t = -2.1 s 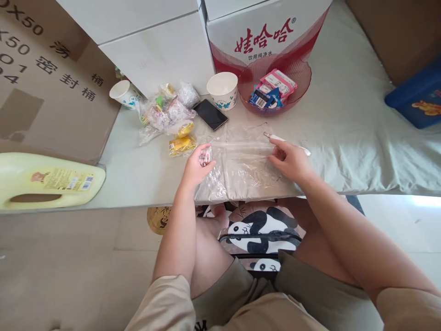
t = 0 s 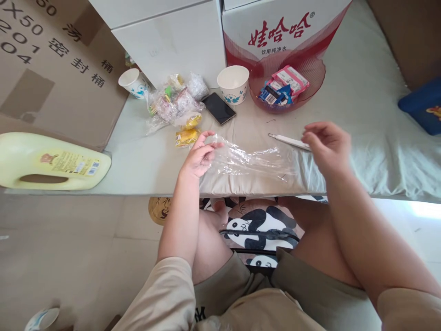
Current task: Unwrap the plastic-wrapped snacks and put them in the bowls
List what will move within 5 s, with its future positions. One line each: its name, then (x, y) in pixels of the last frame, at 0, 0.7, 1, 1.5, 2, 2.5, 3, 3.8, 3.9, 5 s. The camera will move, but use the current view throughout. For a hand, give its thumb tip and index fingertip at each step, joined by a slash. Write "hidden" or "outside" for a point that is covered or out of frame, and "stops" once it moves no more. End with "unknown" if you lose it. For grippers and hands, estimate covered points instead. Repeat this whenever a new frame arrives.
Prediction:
clear plastic wrap: (249, 162) (253, 177) (245, 174) (253, 155) (251, 169) (258, 147) (257, 146) (260, 141) (256, 149) (260, 121)
left hand: (215, 150)/(214, 135) (227, 155)/(229, 141) (234, 142)/(237, 132) (249, 151)/(249, 148) (234, 143)/(234, 152) (248, 149)/(244, 143) (240, 148)/(238, 144) (255, 151)/(248, 143) (261, 152)/(258, 146) (238, 140)/(238, 142)
right hand: (302, 134)/(302, 130) (277, 158)/(267, 157) (251, 183)/(252, 179) (254, 150)/(256, 152) (274, 146)/(271, 154) (267, 147)/(273, 132) (272, 144)/(268, 138) (266, 147)/(273, 150) (259, 153)/(261, 157) (257, 125)/(268, 128)

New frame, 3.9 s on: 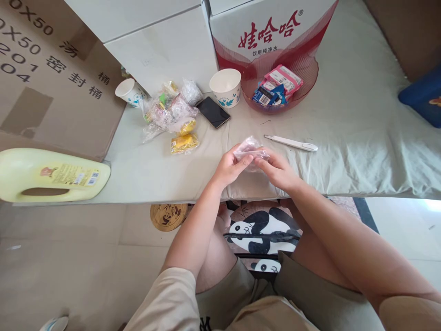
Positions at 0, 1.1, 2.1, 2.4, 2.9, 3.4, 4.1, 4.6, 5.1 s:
clear plastic wrap: (249, 153) (252, 124) (218, 88) hidden hidden hidden hidden hidden hidden
yellow snack packet: (187, 127) (187, 127) (187, 127) (186, 131) (217, 116) (245, 145) (250, 144) (231, 139) (238, 138)
clear plastic wrap: (185, 123) (185, 123) (185, 123) (182, 127) (211, 103) (244, 134) (250, 139) (233, 136) (240, 136)
white utility knife: (292, 143) (292, 143) (292, 143) (292, 143) (292, 143) (292, 143) (292, 143) (285, 141) (261, 146)
left hand: (254, 156)/(253, 150) (231, 145)/(231, 147) (230, 149)/(233, 151) (233, 152)/(235, 154) (237, 150)/(240, 155) (252, 151)/(249, 143) (250, 140)/(253, 133) (240, 146)/(232, 130) (247, 143)/(234, 131)
right hand: (253, 157)/(256, 160) (249, 129)/(260, 132) (205, 73)/(211, 76) (192, 130)/(179, 125) (221, 125)/(204, 110) (263, 155)/(264, 136) (261, 157)/(248, 148) (285, 144)/(283, 136) (261, 150)/(256, 157)

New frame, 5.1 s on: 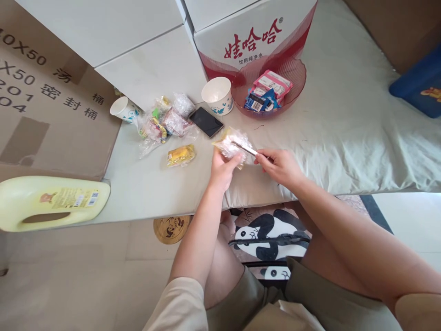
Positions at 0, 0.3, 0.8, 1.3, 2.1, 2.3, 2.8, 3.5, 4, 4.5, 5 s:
yellow snack packet: (232, 147) (220, 146) (245, 160) (242, 159) (242, 161) (242, 158) (241, 163) (273, 106) (243, 85) stops
clear plastic wrap: (234, 144) (222, 142) (243, 154) (246, 156) (226, 175) (235, 178) (240, 167) (247, 170) (238, 172) (240, 182) (240, 175)
white utility knife: (256, 154) (276, 145) (284, 148) stops
left hand: (241, 152)/(227, 140) (231, 149)/(210, 137) (225, 146)/(217, 143) (207, 153)/(203, 144) (200, 162)/(199, 162) (214, 166)/(205, 161) (224, 153)/(222, 161) (208, 151)/(208, 156) (211, 150)/(213, 157) (201, 165)/(201, 161) (215, 174)/(219, 174)
right hand: (256, 157)/(253, 165) (276, 149)/(271, 149) (264, 156)/(260, 142) (293, 141)/(283, 135) (257, 182)/(254, 184) (258, 171)/(250, 160) (251, 172)/(237, 153) (276, 113)/(275, 119) (254, 172)/(244, 157) (260, 183)/(256, 159) (265, 163)/(264, 165)

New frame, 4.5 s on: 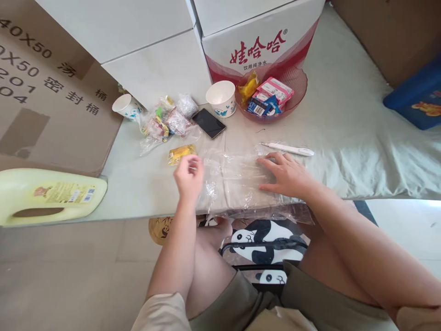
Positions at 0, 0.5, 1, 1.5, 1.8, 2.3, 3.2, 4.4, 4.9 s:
clear plastic wrap: (241, 182) (242, 175) (237, 176) (239, 164) (252, 184) (244, 186) (245, 166) (247, 157) (247, 153)
left hand: (203, 164)/(204, 160) (216, 174)/(220, 174) (195, 158)/(193, 164) (206, 166)/(192, 147) (208, 169)/(206, 151) (198, 142)/(218, 144) (225, 158)/(226, 155) (223, 159)/(222, 157) (217, 157)/(210, 153)
right hand: (261, 184)/(258, 161) (267, 165)/(266, 167) (264, 166)/(272, 145) (270, 159)/(275, 144) (308, 130)/(298, 135) (245, 175)/(253, 180) (260, 160)/(251, 151) (259, 155)/(258, 152) (261, 156)/(268, 143)

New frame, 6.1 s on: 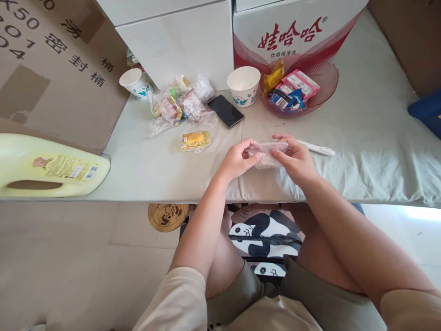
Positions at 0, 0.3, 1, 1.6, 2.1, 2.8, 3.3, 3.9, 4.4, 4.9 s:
clear plastic wrap: (267, 154) (253, 159) (246, 158) (255, 162) (254, 155) (251, 145) (232, 64) (234, 88) hidden hidden
yellow snack packet: (196, 140) (196, 140) (196, 140) (196, 140) (196, 140) (196, 140) (196, 140) (196, 140) (204, 152) (283, 142)
clear plastic wrap: (196, 143) (196, 143) (196, 143) (196, 143) (196, 143) (196, 143) (196, 143) (196, 143) (205, 156) (286, 141)
left hand: (263, 155)/(260, 152) (248, 157)/(241, 155) (245, 152)/(236, 144) (258, 163)/(250, 149) (250, 151)/(246, 151) (242, 142)/(240, 144) (239, 145)/(238, 147) (236, 146)/(235, 147) (270, 174)/(272, 176) (265, 154)/(267, 155)
right hand: (270, 151)/(274, 151) (255, 155)/(261, 154) (245, 158)/(249, 156) (259, 158)/(263, 144) (257, 151)/(260, 151) (248, 144)/(250, 141) (246, 74)/(242, 70) (218, 61)/(217, 68) (209, 156)/(193, 147) (281, 149)/(280, 141)

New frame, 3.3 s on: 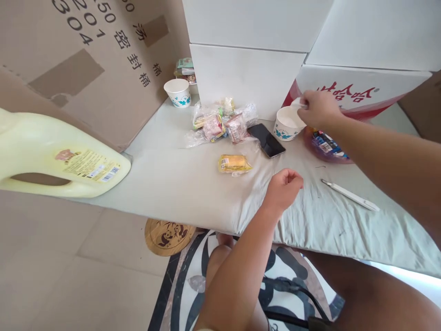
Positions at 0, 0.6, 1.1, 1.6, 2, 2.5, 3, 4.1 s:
clear plastic wrap: (298, 104) (291, 123) hidden hidden hidden hidden hidden hidden
white utility knife: (351, 195) (351, 195) (351, 195) (351, 195) (344, 189) (338, 188) (305, 195) (335, 177)
yellow snack packet: (234, 164) (234, 164) (254, 179) (346, 189) (316, 176) (299, 173) (287, 164) (316, 188)
clear plastic wrap: (234, 166) (234, 166) (254, 183) (349, 189) (316, 177) (299, 173) (287, 164) (312, 186)
left hand: (301, 182)/(301, 184) (298, 182)/(297, 183) (326, 219)/(325, 221) (326, 197)/(323, 197) (331, 178)/(312, 173) (314, 180)/(288, 160) (297, 170)/(273, 154) (276, 177)/(271, 184)
right hand: (306, 115)/(308, 112) (283, 98)/(280, 103) (264, 186)/(247, 173) (351, 198)/(345, 188) (356, 196)/(353, 184) (360, 193)/(342, 200) (329, 202)/(315, 200) (356, 202)/(364, 205)

